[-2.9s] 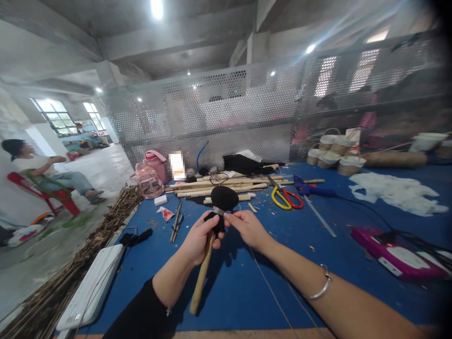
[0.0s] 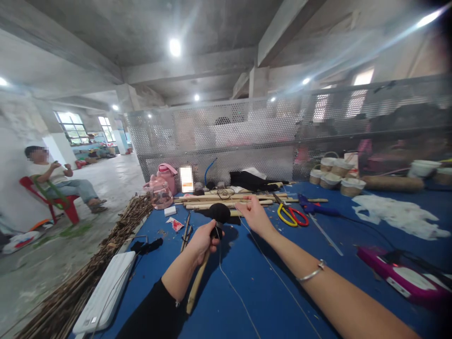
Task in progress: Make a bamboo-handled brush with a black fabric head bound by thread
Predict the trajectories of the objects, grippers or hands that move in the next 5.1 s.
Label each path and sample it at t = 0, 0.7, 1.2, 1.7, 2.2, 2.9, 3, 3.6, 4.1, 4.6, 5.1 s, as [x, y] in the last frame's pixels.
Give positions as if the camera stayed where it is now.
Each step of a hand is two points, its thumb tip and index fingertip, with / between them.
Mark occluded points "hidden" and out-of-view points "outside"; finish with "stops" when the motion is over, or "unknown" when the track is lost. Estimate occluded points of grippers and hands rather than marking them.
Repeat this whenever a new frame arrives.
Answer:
bamboo-handled brush with black fabric head: [215, 230] [215, 229] [209, 229] [208, 230] [206, 225] [219, 221] [221, 224] [238, 232] [233, 232] stops
long gray thread: [260, 250] [248, 236] [242, 228] [246, 220] [248, 311] [259, 295] [259, 293] [268, 289] [255, 274] [253, 268] [254, 270]
left hand: [217, 219]/[221, 228] [215, 219]/[219, 229] [207, 221]/[215, 229] [206, 221]/[213, 230] [208, 215]/[211, 226] [222, 222]/[221, 221] [223, 224]/[222, 222] [235, 215]/[246, 228] [225, 219]/[228, 219] [234, 236]/[234, 227] [240, 235]/[240, 241]

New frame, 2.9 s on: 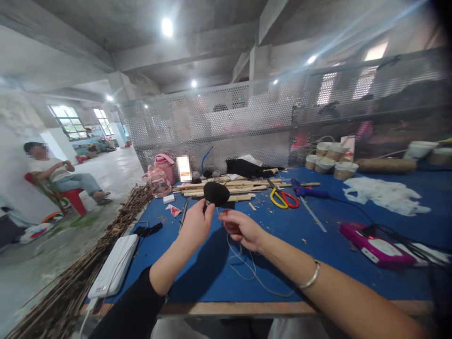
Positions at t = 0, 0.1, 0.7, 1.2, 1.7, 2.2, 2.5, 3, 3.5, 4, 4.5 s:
bamboo-handled brush with black fabric head: [211, 204] [213, 206] [228, 213] [225, 214] [223, 213] [224, 214] [228, 219] [230, 215] [221, 208] [223, 213] [225, 211]
long gray thread: [244, 263] [243, 261] [252, 259] [243, 248] [241, 243] [242, 245] [249, 253] [245, 255] [246, 244] [246, 245] [250, 248]
left hand: [213, 205]/[213, 204] [214, 206]/[214, 205] [226, 198]/[237, 209] [217, 202]/[221, 203] [226, 218]/[226, 210] [231, 216]/[232, 222] [234, 220]/[239, 227] [229, 224]/[226, 206] [224, 212]/[220, 200] [218, 213]/[218, 208] [223, 217]/[226, 206]
right hand: [221, 219]/[224, 219] [222, 211]/[233, 220] [233, 206]/[235, 213] [228, 206]/[232, 211] [227, 204]/[231, 212] [228, 207]/[233, 213] [229, 211]/[230, 218] [227, 206]/[232, 215] [230, 204]/[235, 209] [229, 208]/[233, 212] [230, 207]/[232, 213]

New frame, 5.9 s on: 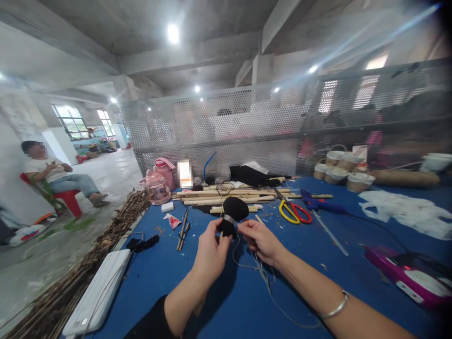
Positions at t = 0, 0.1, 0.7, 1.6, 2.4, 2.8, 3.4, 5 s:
bamboo-handled brush with black fabric head: [227, 228] [227, 226] [233, 235] [227, 228] [234, 230] [225, 232] [228, 232] [183, 218]
long gray thread: [260, 269] [261, 270] [267, 281] [267, 273] [264, 282] [264, 273] [267, 274] [256, 295]
left hand: [231, 234]/[226, 222] [233, 232]/[226, 222] [232, 231]/[234, 232] [230, 226]/[228, 231] [236, 243]/[232, 220] [231, 232]/[231, 232] [227, 229]/[231, 238] [182, 207]/[187, 213]
right hand: [238, 224]/[243, 231] [237, 223]/[243, 228] [238, 227]/[242, 230] [238, 226]/[242, 228] [235, 228]/[240, 233] [235, 229]/[235, 233] [238, 226]/[239, 229] [289, 243]/[310, 261]

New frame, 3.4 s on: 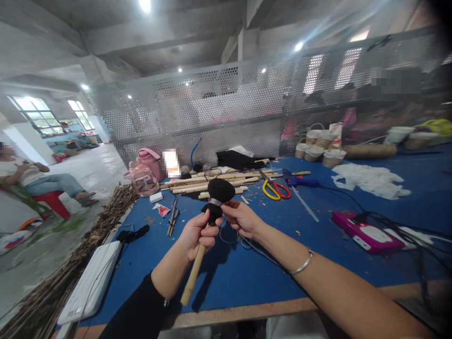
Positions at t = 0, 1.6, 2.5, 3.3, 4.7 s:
bamboo-handled brush with black fabric head: [213, 213] [171, 206] [180, 207] [185, 200] [210, 209]
long gray thread: [247, 245] [241, 264] [241, 199] [263, 230] [233, 261]
left hand: [212, 210]/[216, 218] [169, 196]/[174, 201] [180, 196]/[185, 204] [191, 194]/[193, 204] [216, 206]/[215, 207]
right hand: [221, 206]/[224, 209] [266, 216]/[283, 228] [201, 136]/[201, 141] [233, 193]/[233, 182] [221, 205]/[232, 215]

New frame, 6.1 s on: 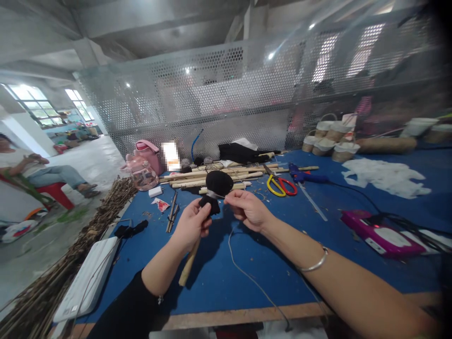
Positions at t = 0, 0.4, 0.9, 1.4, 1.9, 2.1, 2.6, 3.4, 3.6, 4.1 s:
long gray thread: [236, 266] [236, 265] [236, 267] [241, 265] [244, 264] [246, 268] [242, 264] [240, 253] [244, 259] [244, 263]
left hand: [213, 203]/[211, 204] [211, 205]/[215, 207] [222, 216]/[213, 200] [213, 204]/[209, 204] [211, 206]/[212, 208] [214, 211]/[219, 216] [212, 203]/[217, 207] [211, 202]/[213, 211] [210, 206]/[215, 211] [213, 206]/[215, 210]
right hand: [225, 198]/[229, 203] [221, 200]/[227, 203] [217, 200]/[226, 205] [219, 200]/[225, 205] [221, 199]/[227, 202] [222, 201]/[227, 208] [217, 201]/[228, 208] [212, 207]/[218, 214] [216, 210]/[218, 214] [222, 206]/[218, 206]

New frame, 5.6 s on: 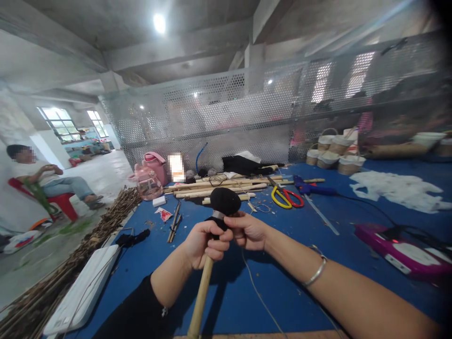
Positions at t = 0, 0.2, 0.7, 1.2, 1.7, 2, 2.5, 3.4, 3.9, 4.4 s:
bamboo-handled brush with black fabric head: [218, 226] [217, 221] [212, 210] [216, 210] [221, 216] [219, 213] [212, 211] [217, 218] [216, 211] [209, 212]
long gray thread: hidden [250, 277] [259, 269] [261, 272] [260, 273] [258, 275] [259, 269] [256, 278] [259, 274] [252, 267]
left hand: [224, 233]/[219, 237] [224, 221]/[226, 223] [215, 218]/[217, 205] [223, 215]/[219, 218] [219, 217]/[219, 229] [220, 213]/[213, 205] [212, 212]/[209, 224] [209, 206]/[211, 209] [216, 215]/[216, 206] [214, 210]/[214, 218]

